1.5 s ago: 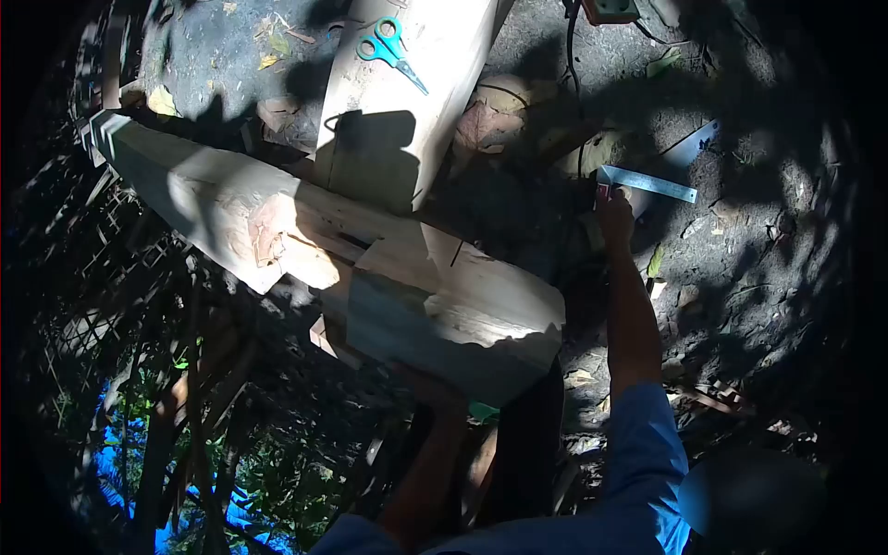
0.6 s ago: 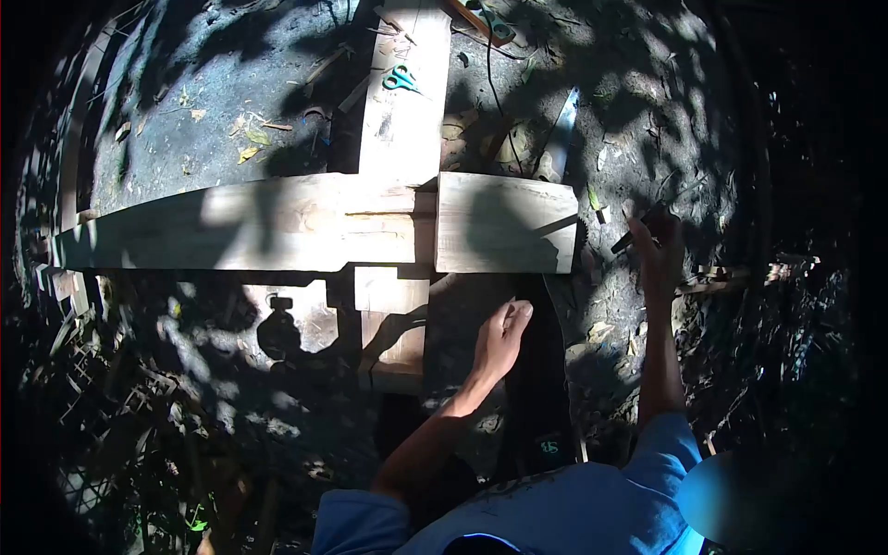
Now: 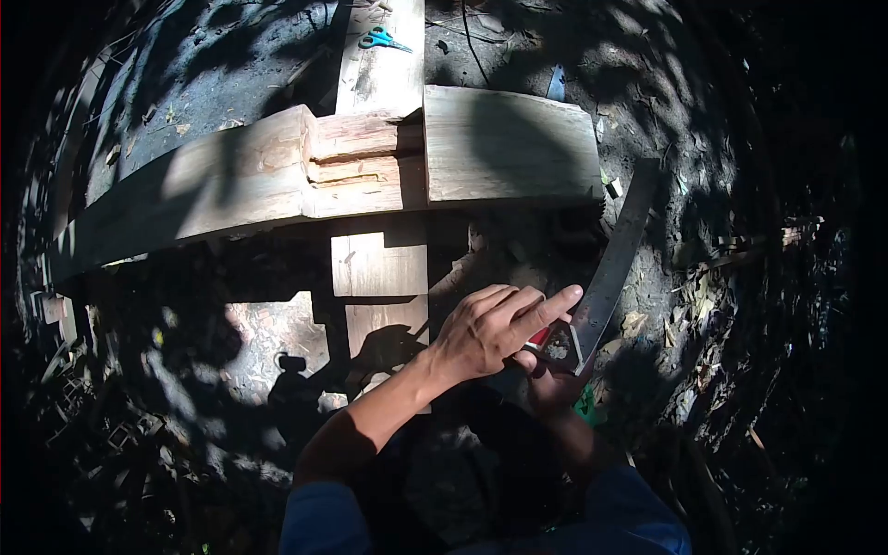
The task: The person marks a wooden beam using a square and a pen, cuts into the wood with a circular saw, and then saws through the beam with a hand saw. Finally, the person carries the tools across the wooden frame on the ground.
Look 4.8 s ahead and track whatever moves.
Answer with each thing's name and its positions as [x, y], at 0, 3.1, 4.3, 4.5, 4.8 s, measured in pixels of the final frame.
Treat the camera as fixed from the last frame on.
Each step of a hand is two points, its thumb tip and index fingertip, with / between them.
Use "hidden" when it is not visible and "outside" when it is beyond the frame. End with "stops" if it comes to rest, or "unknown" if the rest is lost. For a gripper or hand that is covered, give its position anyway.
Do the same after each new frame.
metal try square with red-labelled handle: [599, 298] [489, 213] [479, 355] [511, 264] [503, 199]
purple pen: hidden [544, 278] [506, 333] stops
left hand: [543, 340]/[571, 295] [471, 194]/[485, 160] [482, 355]/[490, 347] [470, 279]/[504, 271] [473, 220]/[495, 203]
right hand: [527, 348]/[560, 310] [533, 259]/[536, 244] [496, 325]/[488, 316] stops

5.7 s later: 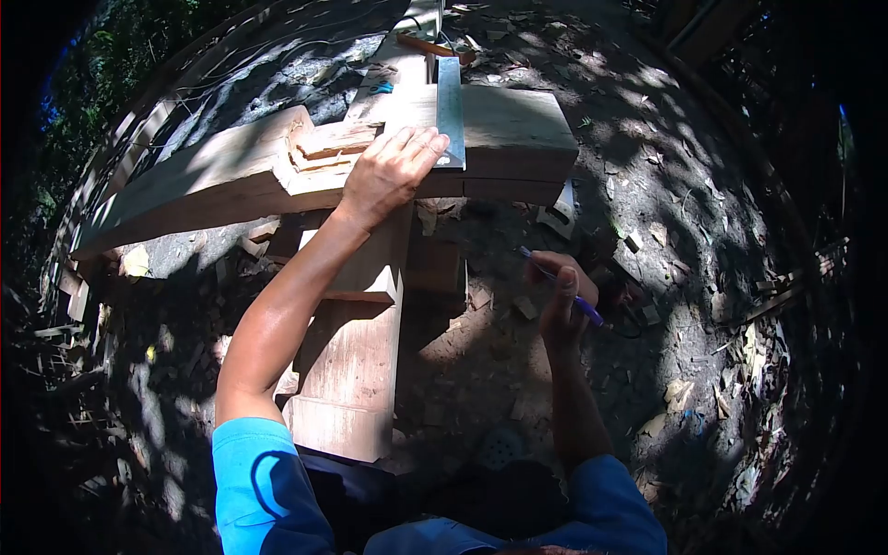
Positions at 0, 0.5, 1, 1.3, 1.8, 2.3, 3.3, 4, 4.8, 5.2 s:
metal try square with red-labelled handle: [450, 130] [449, 130] [447, 128] [448, 124] [447, 120] [208, 114] [219, 137] stops
purple pen: [566, 290] [575, 284] [553, 189] [484, 86] [492, 116] [788, 451] hidden hidden hidden hidden
red circular saw: [610, 282] [610, 282] [610, 282] [610, 282] [610, 282] [610, 282] [602, 274] [578, 382] [592, 210] [402, 145]
left hand: [419, 160]/[445, 137] [426, 161]/[440, 138] [419, 157]/[441, 134] [419, 155]/[439, 127] [415, 157]/[443, 127] [240, 128]/[209, 126] [321, 133]/[312, 114] [448, 187]/[425, 201] [278, 54]/[278, 70] [291, 121]/[292, 99]
right hand: [573, 269]/[535, 256] [582, 264]/[546, 250] [542, 166]/[527, 155] [471, 84]/[471, 77] [470, 123]/[483, 127] [759, 428]/[744, 382] [585, 304]/[588, 290] [599, 359]/[596, 380] [603, 209]/[616, 215] [358, 141]/[390, 143]

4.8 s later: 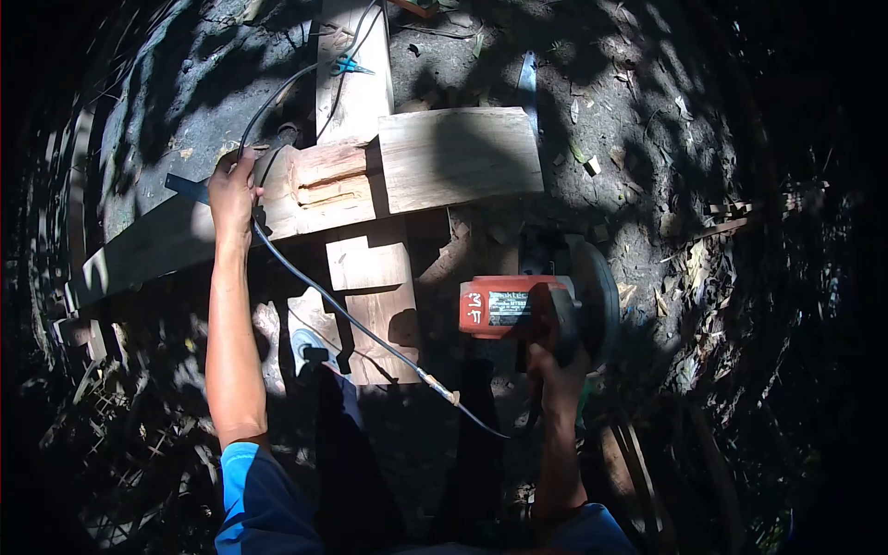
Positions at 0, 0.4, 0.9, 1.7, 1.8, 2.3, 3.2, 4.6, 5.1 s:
red circular saw: [538, 305] [412, 265] [395, 267] [385, 265] [385, 264] [385, 264] [380, 262] [379, 246] [377, 239]
left hand: [253, 149]/[256, 155] [303, 209]/[289, 182] [397, 209]/[385, 191] [397, 208]/[387, 193] [397, 209]/[387, 194] [397, 209]/[387, 195] [396, 210]/[391, 197] [281, 161]/[263, 159] [278, 161]/[262, 164]
right hand: [535, 345]/[547, 322] [413, 305]/[425, 284] [403, 307]/[418, 291] [401, 301]/[410, 296] [401, 301]/[411, 296] [401, 298]/[414, 285] [398, 295]/[408, 293] [397, 282]/[410, 282] [397, 273]/[410, 274]

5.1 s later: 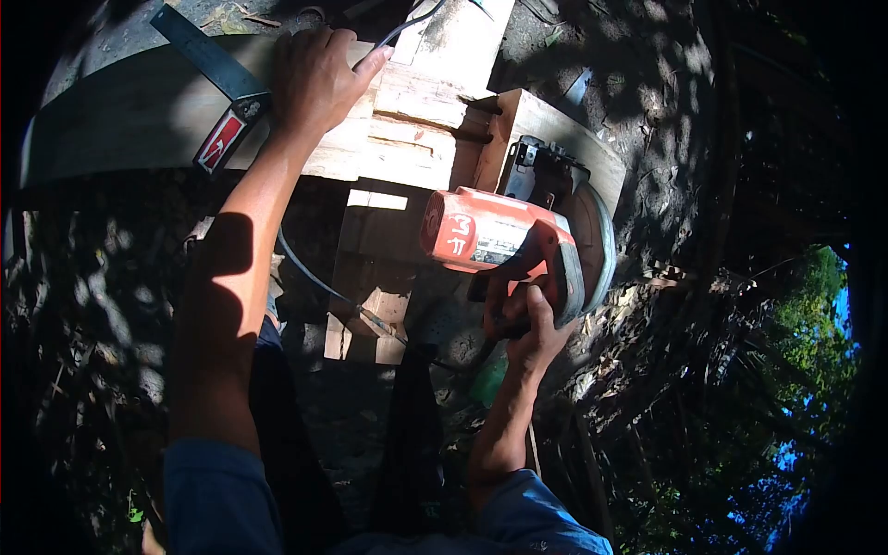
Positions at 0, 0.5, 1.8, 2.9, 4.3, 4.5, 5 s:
red circular saw: [520, 240] [523, 234] [535, 193] [545, 166] [590, 105] [593, 102] [648, 151]
left hand: [386, 53]/[350, 43] [382, 58]/[347, 41] [387, 52]/[356, 36] [385, 50]/[360, 30] [387, 57]/[367, 32] [387, 57]/[367, 31] [407, 58]/[388, 28]
right hand: [534, 289]/[533, 289] [537, 282]/[538, 281] [555, 233]/[555, 233] [568, 198]/[566, 200] [590, 123]/[584, 122] [585, 122]/[581, 125] [600, 130]/[593, 124]

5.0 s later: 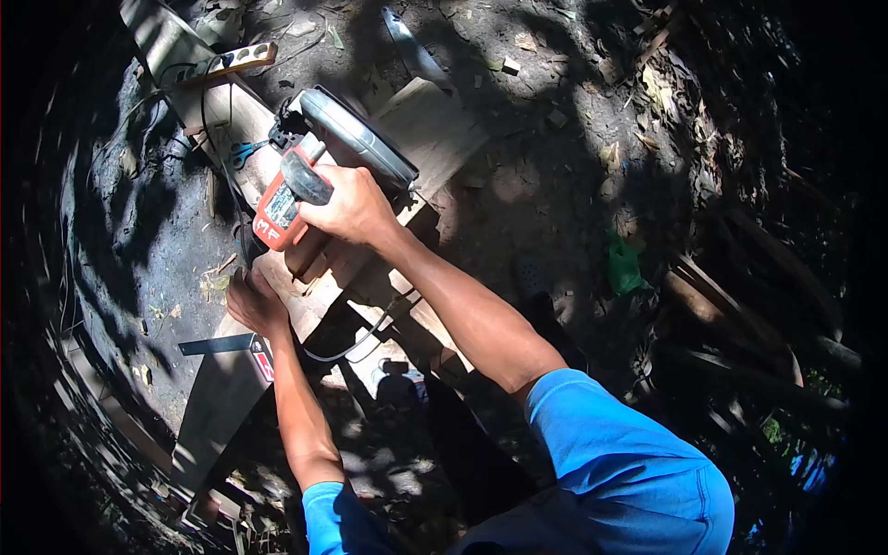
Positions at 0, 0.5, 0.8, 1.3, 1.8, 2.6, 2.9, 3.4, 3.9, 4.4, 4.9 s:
red circular saw: [319, 169] [368, 180] [413, 269] [553, 271] [553, 224] [563, 215] stops
hand saw with wooden handle: [416, 53] [416, 53] [416, 53] [416, 53] [416, 53] [416, 53] [416, 53] [419, 64] [493, 75] [419, 173] [415, 200]
left hand: [257, 270]/[237, 270] [287, 273]/[250, 273] [284, 274]/[251, 272] [303, 275]/[274, 265] [289, 361]/[262, 362] [272, 367]/[247, 366] [358, 203]/[318, 192] [395, 159]/[356, 132] [398, 147]/[345, 132] [482, 288]/[464, 275] [546, 281]/[463, 257]
right hand: [302, 206]/[311, 185] [319, 222]/[320, 191] [411, 308]/[408, 266] [553, 241]/[550, 245] [536, 241]/[537, 234] [466, 298]/[468, 291] [516, 219]/[518, 217] [439, 108]/[439, 99] [514, 109]/[517, 92] [498, 254]/[490, 202] [483, 270]/[465, 223]

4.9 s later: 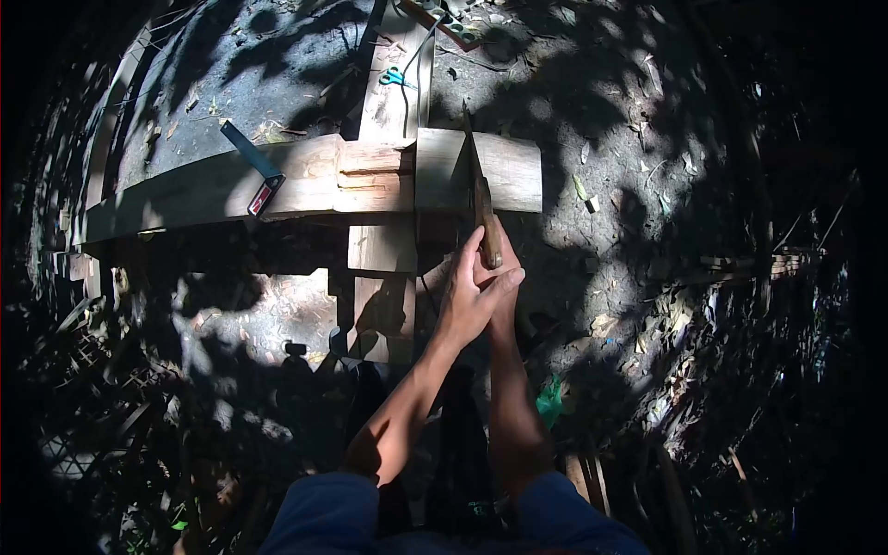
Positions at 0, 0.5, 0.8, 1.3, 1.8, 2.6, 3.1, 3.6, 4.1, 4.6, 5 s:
hand saw with wooden handle: [480, 187] [467, 147] [449, 121] [453, 124] [484, 90] [560, 211] [516, 284] [487, 158] [509, 149] [623, 51] [596, 117]
left hand: [516, 280]/[477, 236] [511, 237]/[471, 194] [503, 223]/[467, 182] [500, 215]/[466, 179] [507, 256]/[468, 210] [554, 366]/[526, 292] [511, 291]/[484, 241] [496, 222]/[474, 182] [498, 238]/[474, 200] [502, 302]/[478, 252] [498, 284]/[475, 233]
right hand: [478, 258]/[494, 225] [472, 239]/[480, 216] [466, 223]/[471, 206] [466, 211]/[469, 198] [475, 249]/[484, 230] [526, 353]/[519, 322] [473, 281]/[484, 256] [468, 225]/[476, 207] [469, 243]/[480, 220] [475, 300]/[494, 266] [474, 286]/[487, 258]

